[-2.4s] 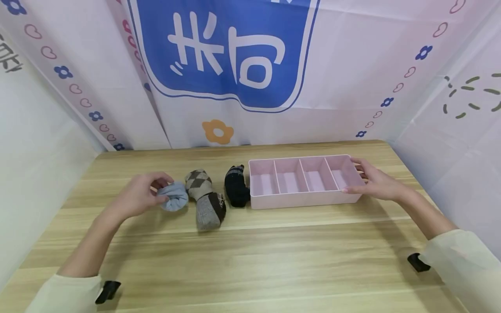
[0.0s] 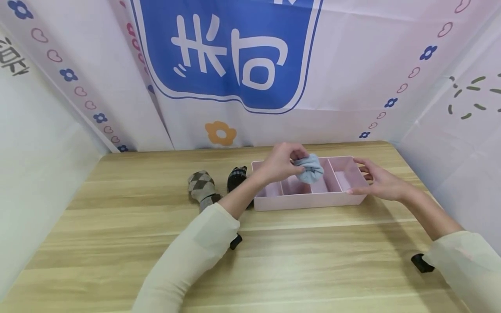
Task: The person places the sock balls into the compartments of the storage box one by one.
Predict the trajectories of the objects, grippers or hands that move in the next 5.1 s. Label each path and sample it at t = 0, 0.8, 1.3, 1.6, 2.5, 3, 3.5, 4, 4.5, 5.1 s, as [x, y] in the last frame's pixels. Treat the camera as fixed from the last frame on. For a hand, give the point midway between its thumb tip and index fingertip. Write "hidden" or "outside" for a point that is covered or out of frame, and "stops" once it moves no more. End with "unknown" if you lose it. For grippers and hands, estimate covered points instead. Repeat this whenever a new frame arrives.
light blue sock ball: [310, 169] [338, 167] [351, 169] [352, 174] [345, 180] stops
left hand: [300, 164] [328, 161] [340, 163] [342, 166] [340, 172] [327, 165] [286, 155] [252, 158] [231, 163] [227, 174]

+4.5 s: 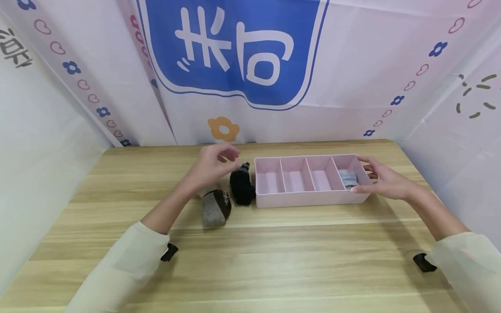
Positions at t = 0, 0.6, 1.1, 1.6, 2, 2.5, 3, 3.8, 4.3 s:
brown and beige argyle sock ball: [204, 180] [204, 180] [204, 180] [204, 179] [202, 180] [202, 179] [203, 178] [204, 170] [216, 166]
left hand: [234, 160] [230, 170] [208, 173] [203, 177] [199, 178] [197, 179] [199, 177] [200, 168] [211, 164]

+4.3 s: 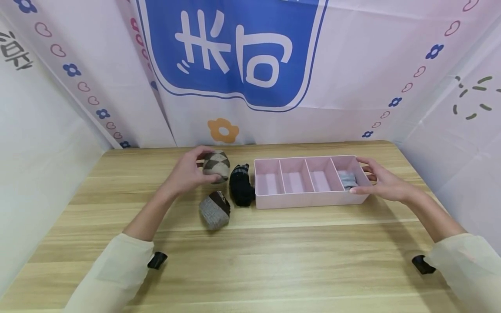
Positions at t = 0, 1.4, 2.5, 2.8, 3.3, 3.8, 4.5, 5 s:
brown and beige argyle sock ball: [216, 167] [243, 161] [269, 162] [277, 163] [287, 163] [302, 166] [311, 165] [319, 166]
left hand: [211, 165] [238, 160] [266, 159] [273, 160] [284, 161] [298, 163] [308, 163] [316, 163]

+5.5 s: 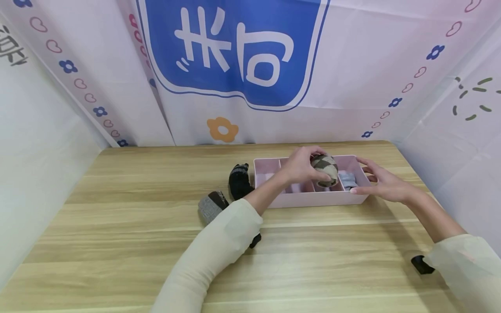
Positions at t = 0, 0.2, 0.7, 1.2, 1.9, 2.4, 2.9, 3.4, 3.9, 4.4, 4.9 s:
left hand: [321, 166] [323, 167] [323, 172] [323, 175] [323, 179] [317, 173] [288, 162] [251, 157] [237, 165] [236, 174] [237, 177]

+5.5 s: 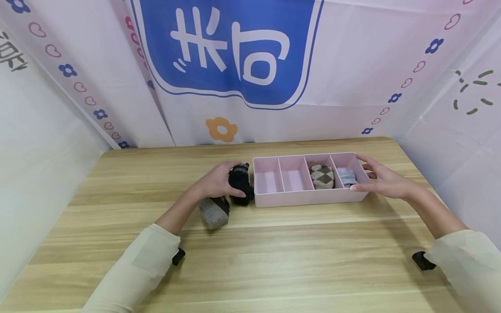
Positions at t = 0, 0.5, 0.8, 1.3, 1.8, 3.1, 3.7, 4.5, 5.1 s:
black sock ball with striped cuff: [240, 183] [241, 184] [240, 183] [240, 183] [239, 181] [238, 175] [242, 173] [255, 170] [267, 170]
left hand: [237, 178] [237, 177] [237, 177] [237, 176] [236, 175] [234, 169] [238, 165] [249, 162] [262, 163]

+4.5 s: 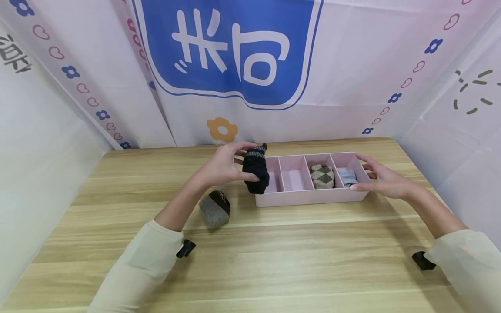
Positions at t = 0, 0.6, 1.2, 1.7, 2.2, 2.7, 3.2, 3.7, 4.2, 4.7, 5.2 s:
black sock ball with striped cuff: [255, 170] [267, 170] [281, 171] [286, 170] [290, 169] [294, 170] [295, 171] stops
left hand: [250, 162] [262, 163] [277, 164] [282, 164] [286, 162] [290, 163] [291, 165] [292, 171] [292, 174] [292, 174] [287, 171]

